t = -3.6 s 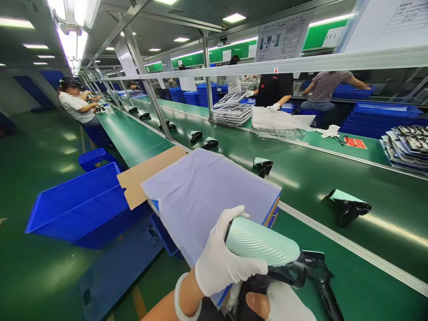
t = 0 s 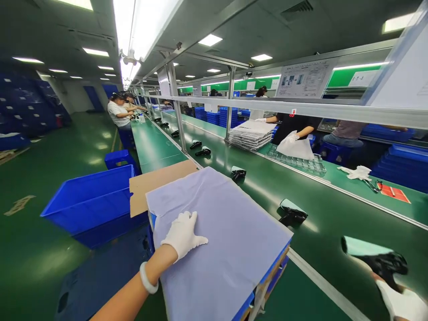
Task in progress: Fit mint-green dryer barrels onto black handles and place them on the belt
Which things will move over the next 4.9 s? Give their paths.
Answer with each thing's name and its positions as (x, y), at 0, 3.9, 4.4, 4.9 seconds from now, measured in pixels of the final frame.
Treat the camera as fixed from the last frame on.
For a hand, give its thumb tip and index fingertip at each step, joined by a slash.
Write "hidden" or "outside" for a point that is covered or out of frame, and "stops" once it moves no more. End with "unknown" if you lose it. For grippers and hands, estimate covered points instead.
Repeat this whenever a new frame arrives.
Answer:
mint-green and black dryer half-shell: hidden (264, 237) (280, 264) (247, 289)
mint-green and black dryer half-shell: hidden (202, 229) (212, 241) (226, 258)
left hand: (205, 238)/(198, 216) (199, 212)/(201, 216) unknown

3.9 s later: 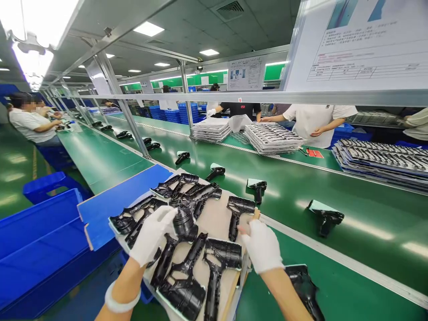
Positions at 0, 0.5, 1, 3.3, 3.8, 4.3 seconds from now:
mint-green and black dryer half-shell: (239, 212) (254, 228) (233, 256) (254, 282) (264, 305) (264, 317)
mint-green and black dryer half-shell: (182, 225) (194, 231) (209, 240) hidden hidden hidden
right hand: (245, 229)/(248, 229) (254, 239)/(254, 228) (252, 266)/(251, 245) unknown

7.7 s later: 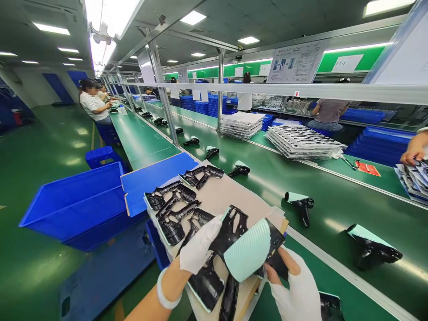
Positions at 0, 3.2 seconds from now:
mint-green and black dryer half-shell: (255, 250) outside
left hand: (224, 241)/(229, 222) outside/(265, 253)
right hand: (270, 263)/(275, 244) (280, 278)/(276, 275)

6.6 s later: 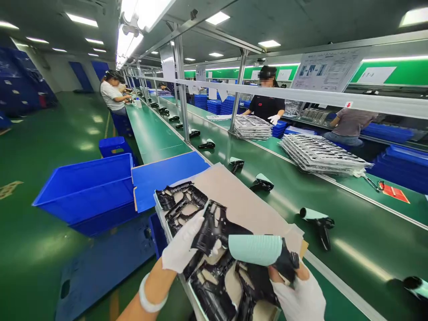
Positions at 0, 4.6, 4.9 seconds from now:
mint-green and black dryer half-shell: (262, 252) outside outside
right hand: (275, 261)/(276, 249) (294, 320)/(289, 316) (306, 310)/(293, 294)

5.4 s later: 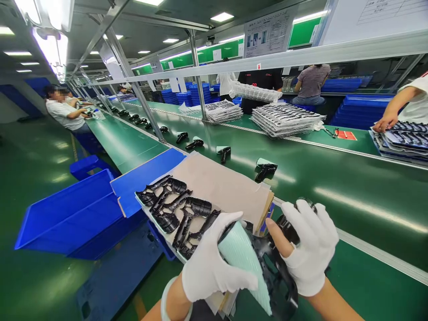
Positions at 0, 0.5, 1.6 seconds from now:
mint-green and black dryer half-shell: (257, 267) (259, 262) (324, 185)
left hand: (265, 290)/(241, 214) (231, 216)/(243, 213) (188, 257)/(188, 265)
right hand: (275, 216)/(275, 215) (243, 251)/(237, 250) (299, 185)/(304, 186)

